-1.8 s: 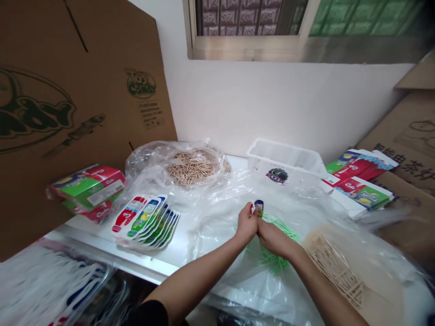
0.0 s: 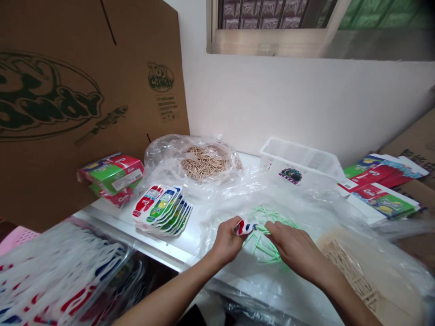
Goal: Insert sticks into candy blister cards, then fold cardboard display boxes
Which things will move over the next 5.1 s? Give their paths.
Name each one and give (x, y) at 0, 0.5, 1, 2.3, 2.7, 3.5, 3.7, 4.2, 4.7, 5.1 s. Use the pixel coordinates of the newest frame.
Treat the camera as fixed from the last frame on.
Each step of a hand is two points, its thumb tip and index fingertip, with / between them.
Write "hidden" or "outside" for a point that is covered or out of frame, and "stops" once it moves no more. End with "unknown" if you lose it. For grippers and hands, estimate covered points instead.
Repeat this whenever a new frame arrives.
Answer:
red and green twin candy pouch: (245, 228) (248, 233) (247, 235) (250, 265) (250, 265) (251, 274) (252, 275) (252, 278) (223, 255) (224, 254)
small bunch of green candy sticks: (262, 229) (260, 232) (262, 238) (258, 233) (259, 234) (258, 236) (257, 237) (257, 241) (232, 230) (234, 231)
left hand: (248, 230)/(243, 237) (248, 238)/(249, 241) (254, 243)/(247, 243) (261, 242)/(265, 257) (262, 243)/(263, 258) (263, 247)/(269, 265) (263, 248)/(272, 264) (262, 252)/(272, 272) (233, 237)/(235, 247) (234, 238)/(236, 244)
right hand: (270, 237)/(270, 240) (264, 238)/(267, 239) (266, 242)/(272, 247) (263, 233)/(261, 238) (263, 234)/(260, 234) (264, 236)/(262, 234) (264, 238)/(264, 243) (264, 243)/(258, 237) (264, 232)/(263, 236) (251, 225)/(247, 225)

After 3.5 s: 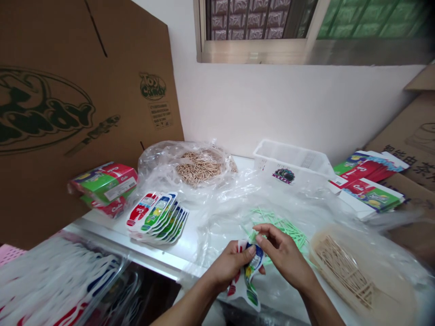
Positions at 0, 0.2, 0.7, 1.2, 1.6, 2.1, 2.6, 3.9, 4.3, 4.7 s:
red and green twin candy pouch: (247, 275) (248, 276) (248, 279) (219, 259) (220, 258) (233, 255) (238, 254) (271, 255) (266, 242) (280, 230)
small bunch of green candy sticks: (253, 237) (252, 238) (252, 242) (228, 233) (230, 234) (241, 237) (245, 238) hidden hidden hidden
single green candy stick: hidden hidden hidden (244, 245) (240, 246) (249, 221) (248, 231) hidden hidden hidden
small bunch of brown candy sticks: hidden hidden hidden hidden hidden hidden hidden (338, 259) (344, 260) (354, 254)
left hand: (257, 247)/(265, 265) (258, 248)/(268, 264) (257, 253)/(267, 273) (228, 240)/(231, 250) (229, 241)/(232, 247) (243, 247)/(237, 252) (249, 249)/(243, 252) (271, 250)/(268, 256) (266, 233)/(266, 243) (281, 223)/(283, 229)
right hand: (258, 237)/(257, 235) (258, 238)/(259, 244) (258, 244)/(252, 238) (260, 233)/(259, 237) (248, 228)/(244, 227) (256, 215)/(257, 217) (253, 228)/(256, 215) (340, 267)/(343, 270) (349, 257)/(348, 260) (358, 257)/(351, 254)

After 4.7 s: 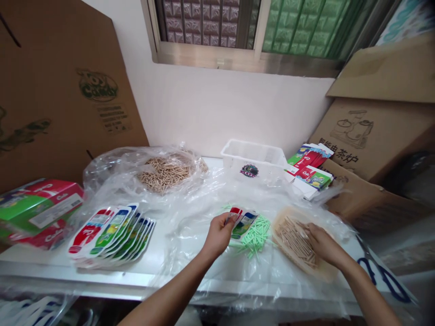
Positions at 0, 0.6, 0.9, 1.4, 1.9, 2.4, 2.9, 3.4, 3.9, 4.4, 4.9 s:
red and green twin candy pouch: (240, 223) (309, 205) (303, 209) (277, 202) (257, 223) (245, 234) (247, 258) (233, 269) (230, 275) (227, 275) (227, 278)
small bunch of brown candy sticks: (304, 230) (303, 226) (301, 226) (288, 222) (274, 219) (259, 230) (245, 230) (228, 224) (226, 227) (223, 226) (223, 232)
left hand: (240, 215)/(244, 221) (301, 206)/(307, 209) (298, 204)/(301, 212) (273, 199)/(276, 205) (254, 219)/(252, 226) (242, 235)/(246, 234) (246, 243)/(248, 246) (227, 235)/(228, 245) (225, 237)/(227, 247) (223, 234)/(224, 244) (224, 240)/(227, 247)
right hand: (306, 232)/(302, 230) (304, 231)/(299, 230) (307, 232)/(300, 231) (289, 219)/(278, 220) (277, 228)/(277, 235) (263, 237)/(266, 243) (256, 238)/(246, 235) (231, 230)/(233, 238) (227, 228)/(226, 232) (228, 231)/(228, 232) (226, 227)/(225, 233)

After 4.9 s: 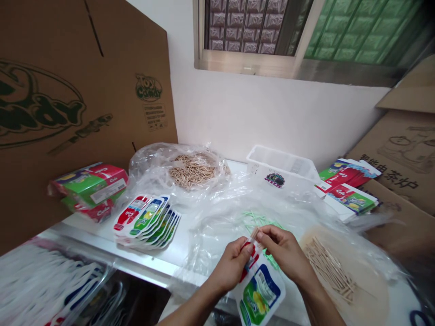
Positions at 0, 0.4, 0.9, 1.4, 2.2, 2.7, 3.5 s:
red and green twin candy pouch: (257, 286) (257, 286) (261, 291) (258, 290) (249, 257) (229, 256) (141, 205)
single brown candy stick: hidden hidden hidden hidden (252, 239) (266, 242) hidden
left hand: (255, 246)/(256, 255) (253, 244)/(252, 255) (252, 247)/(254, 256) (252, 248)/(252, 259) (249, 253)/(252, 253) (218, 233)/(222, 242) (148, 194)/(146, 185)
right hand: (258, 234)/(255, 240) (259, 237)/(256, 238) (257, 236)/(256, 244) (258, 235)/(253, 234) (256, 236)/(251, 237) (275, 228)/(270, 223) unknown

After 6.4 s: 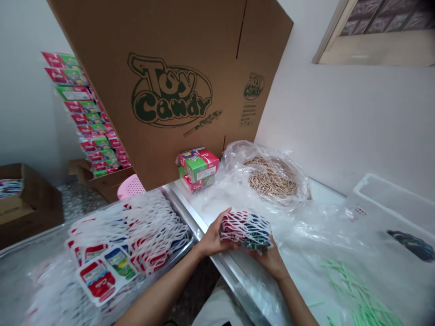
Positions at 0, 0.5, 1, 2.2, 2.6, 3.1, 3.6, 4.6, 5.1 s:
stack of red and green candy pouches: (245, 230) (246, 229) (246, 227) (249, 230) (245, 233) (108, 265) (83, 298) (84, 283) (85, 290)
right hand: (248, 248)/(259, 219) (249, 249)/(251, 224) (248, 244)/(249, 226) (248, 242)/(257, 219) (247, 241)/(252, 224) (201, 260)/(209, 219) (185, 264)/(184, 250) outside outside

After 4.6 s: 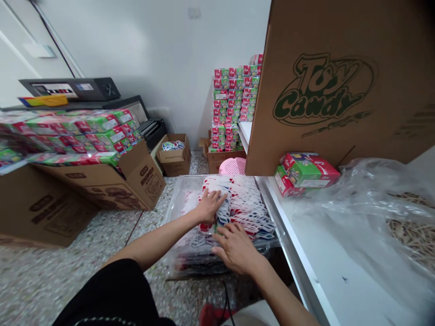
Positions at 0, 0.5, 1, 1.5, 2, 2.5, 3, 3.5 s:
left hand: (214, 221)/(227, 196) (222, 220)/(231, 194) outside unknown
right hand: (216, 249)/(215, 238) (230, 260)/(228, 248) unknown

